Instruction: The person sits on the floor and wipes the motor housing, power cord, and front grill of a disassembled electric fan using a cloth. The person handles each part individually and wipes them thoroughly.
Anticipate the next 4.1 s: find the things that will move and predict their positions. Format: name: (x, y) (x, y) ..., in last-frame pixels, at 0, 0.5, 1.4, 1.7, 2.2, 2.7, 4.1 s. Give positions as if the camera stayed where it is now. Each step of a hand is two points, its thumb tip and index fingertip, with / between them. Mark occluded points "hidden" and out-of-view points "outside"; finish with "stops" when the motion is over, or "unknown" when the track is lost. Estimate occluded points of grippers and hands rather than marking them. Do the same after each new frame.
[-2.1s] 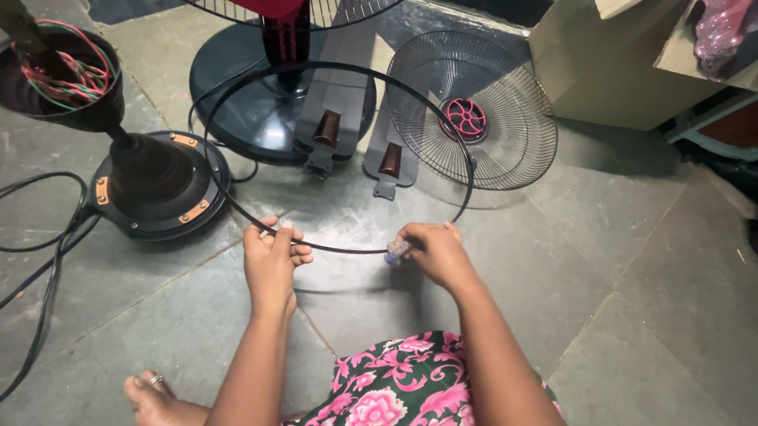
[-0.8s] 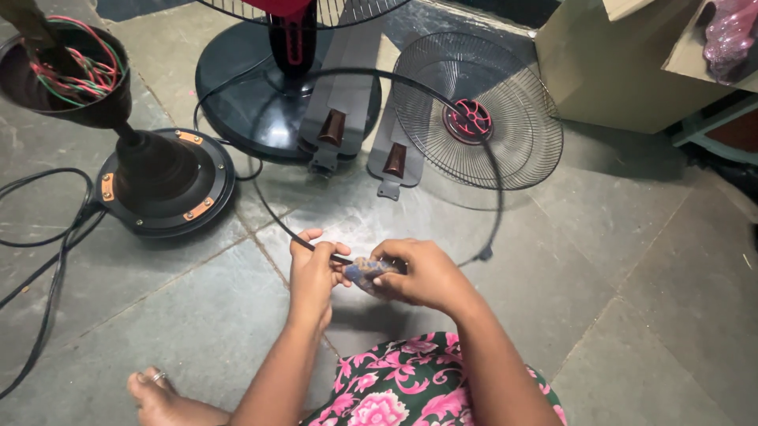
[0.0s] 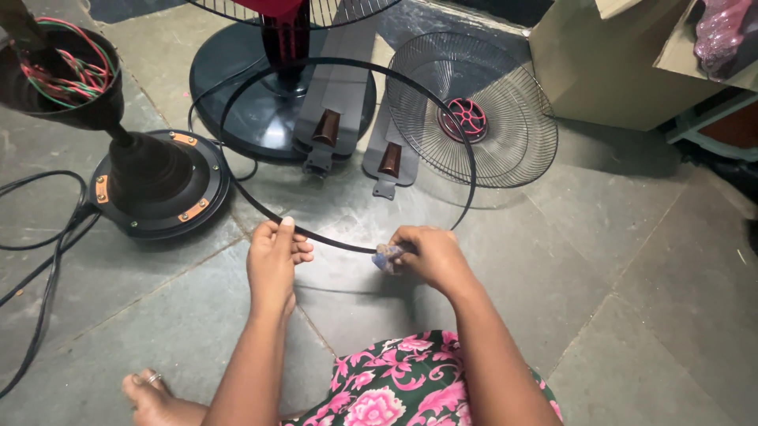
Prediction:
patterned cleaning cloth: (390, 257) (395, 237) (373, 252) (380, 247) (375, 250) (392, 254) (383, 259)
left hand: (287, 220)/(290, 230) (304, 225)/(305, 227) (303, 226)/(305, 230) (287, 224)/(291, 227) (334, 237)/(328, 236) (315, 227)/(314, 233) (309, 227)/(309, 230)
right hand: (401, 260)/(395, 244) (404, 225)/(396, 214) (379, 267)/(375, 244) (384, 259)/(382, 237) (381, 261)/(382, 241) (399, 265)/(394, 246) (393, 268)/(391, 253)

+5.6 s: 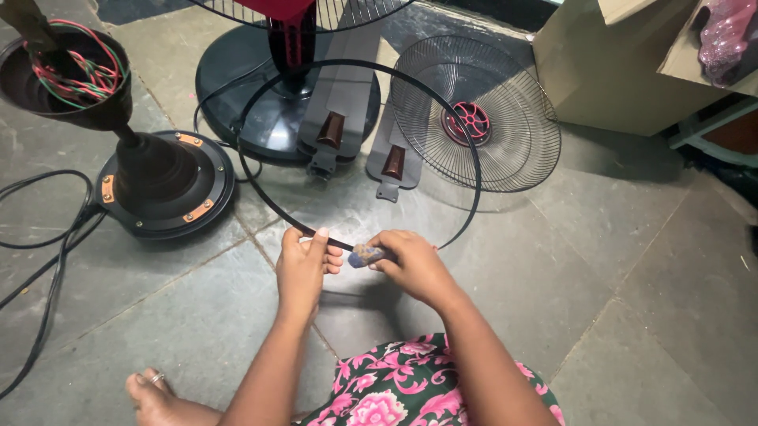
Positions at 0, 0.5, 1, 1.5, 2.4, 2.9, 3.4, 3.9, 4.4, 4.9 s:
black plastic fan guard ring: (359, 159) (355, 159) (365, 157) (361, 162) (365, 165) (369, 164) (376, 164) (373, 163) (359, 161) (347, 158)
left hand: (322, 231)/(319, 235) (323, 231)/(320, 234) (331, 240)/(325, 241) (324, 235)/(318, 239) (317, 229)/(313, 233) (323, 231)/(317, 234) (337, 241)/(330, 243) (333, 238)/(329, 243) (338, 239)/(333, 243) (326, 231)/(319, 237)
right hand: (374, 266)/(372, 247) (391, 265)/(384, 253) (377, 244)/(371, 240) (378, 259)/(377, 254) (374, 277)/(372, 256) (366, 278)/(370, 258) (361, 278)/(366, 258) (359, 280)/(363, 259) (376, 276)/(377, 258) (390, 271)/(387, 257)

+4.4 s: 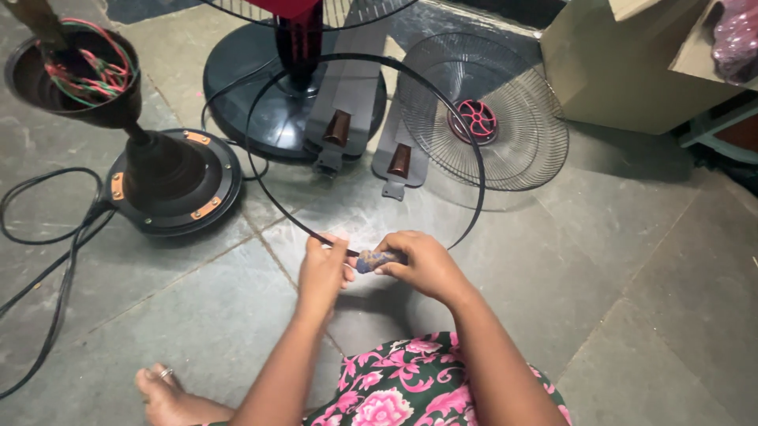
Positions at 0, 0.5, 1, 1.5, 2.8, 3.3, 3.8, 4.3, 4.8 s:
black plastic fan guard ring: (365, 157) (353, 155) (358, 160) (380, 161) (378, 165) (382, 166) (375, 158) (364, 148) (368, 150)
patterned cleaning cloth: (377, 259) (387, 257) (374, 272) (366, 259) (382, 269) (378, 267) (374, 267) (424, 250) (441, 235)
left hand: (343, 236)/(338, 240) (332, 228)/(324, 234) (320, 235)/(310, 227) (344, 234)/(337, 239) (318, 222)/(317, 226) (325, 227)/(323, 230) (328, 235)/(321, 233) (316, 235)/(311, 230) (310, 239)/(307, 228)
right hand: (381, 273)/(383, 255) (395, 268)/(392, 253) (379, 285)/(375, 270) (371, 275)/(370, 256) (385, 284)/(383, 270) (379, 281)/(380, 266) (382, 280)/(374, 264) (432, 254)/(419, 238) (438, 230)/(436, 220)

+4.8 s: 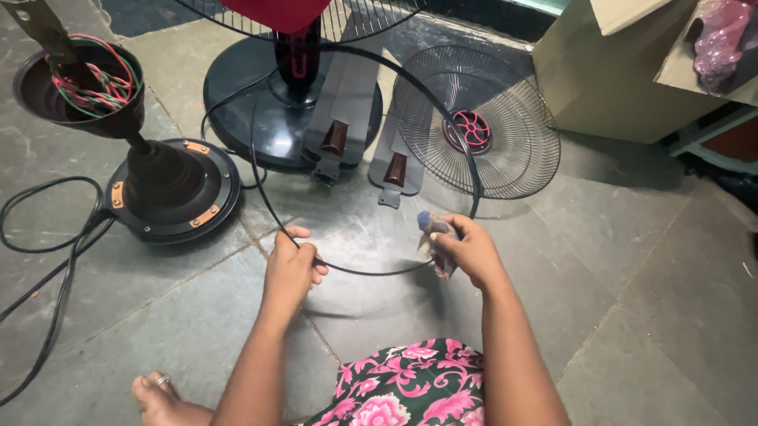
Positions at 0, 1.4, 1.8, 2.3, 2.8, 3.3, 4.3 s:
black plastic fan guard ring: (365, 159) (350, 173) (369, 175) (374, 167) (386, 184) (386, 175) (319, 201)
patterned cleaning cloth: (437, 241) (373, 269) (378, 277) (396, 262) (366, 276) (353, 266) (410, 231)
left hand: (308, 246)/(305, 235) (350, 274)/(351, 270) (350, 283)/(355, 271) (324, 240)/(285, 204) (309, 232)/(315, 240) (333, 246)/(335, 247) (187, 213)/(174, 198)
right hand: (434, 237)/(432, 226) (388, 279)/(378, 262) (392, 288)/(388, 271) (408, 273)/(401, 261) (370, 292)/(371, 275) (363, 278)/(363, 261) (409, 242)/(410, 231)

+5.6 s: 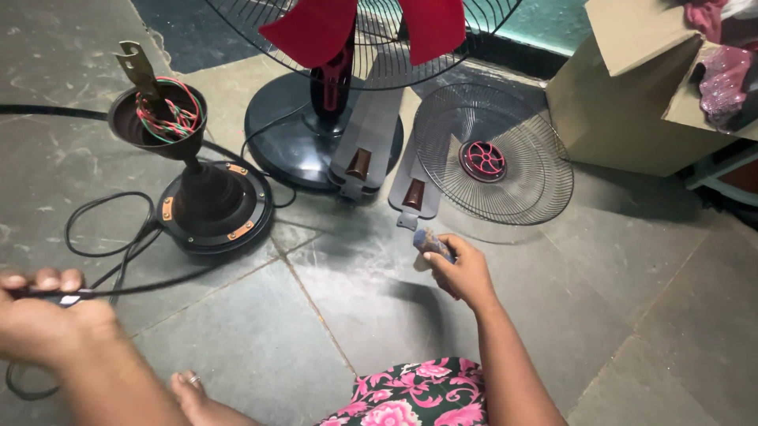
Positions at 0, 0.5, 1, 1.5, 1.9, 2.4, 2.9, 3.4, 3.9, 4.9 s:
black plastic fan guard ring: (101, 201) (170, 185) (182, 172) (219, 183) stops
patterned cleaning cloth: (431, 245) (432, 245) (521, 233) (536, 235) (535, 233) (531, 233) (531, 237) (521, 231) (529, 233) (555, 241)
grey ceiling fan blade: (425, 157) (425, 157) (425, 157) (425, 157) (435, 156) (438, 156) (411, 146) (382, 125) (399, 130) (399, 130)
wire fan grill with red hub: (486, 159) (486, 159) (486, 159) (486, 159) (486, 159) (486, 159) (486, 159) (486, 159) (486, 159) (489, 192)
left hand: outside/(13, 290) (160, 256)/(128, 268) (233, 249)/(201, 244) (396, 240)/(386, 228) (405, 202)/(385, 202) (405, 198)/(402, 196) (367, 182)/(361, 172) (341, 170)/(338, 167) (368, 174)/(362, 160) (434, 234)/(414, 226)
right hand: (428, 256)/(429, 246) (430, 255)/(431, 246) (553, 220)/(523, 213) (554, 227)/(545, 221) (553, 222)/(540, 214) (550, 220)/(536, 212) (551, 221)/(535, 215) (540, 217)/(525, 210) (548, 219)/(533, 212) (557, 236)/(561, 229)

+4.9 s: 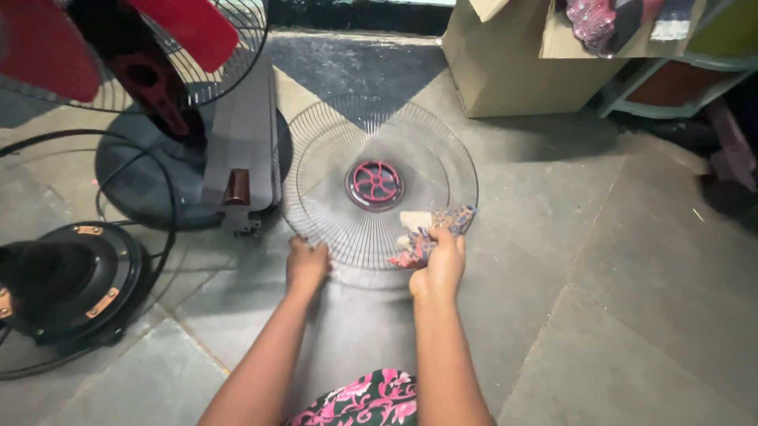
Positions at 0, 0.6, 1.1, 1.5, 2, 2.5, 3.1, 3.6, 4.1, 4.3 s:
patterned cleaning cloth: (428, 235) (388, 249) (388, 249) (388, 249) (392, 224) (374, 221) (375, 240) (327, 290) (337, 265) (330, 277)
wire fan grill with red hub: (375, 183) (380, 214) (380, 214) (380, 214) (389, 199) (376, 207) (356, 206) (358, 224) stops
left hand: (324, 245)/(305, 239) outside outside outside (324, 269)/(310, 261) (316, 269)/(303, 248) (273, 242)/(270, 237) (271, 245)/(277, 240) (267, 242)/(278, 237) (263, 240)/(277, 233)
right hand: (433, 227)/(440, 215) (444, 235)/(445, 226) (442, 237)/(432, 225) (467, 199)/(453, 192) (408, 240)/(403, 234) (378, 257)/(376, 239) (383, 244)/(385, 226) (334, 300)/(328, 284) (349, 274)/(349, 256) (341, 288)/(333, 272)

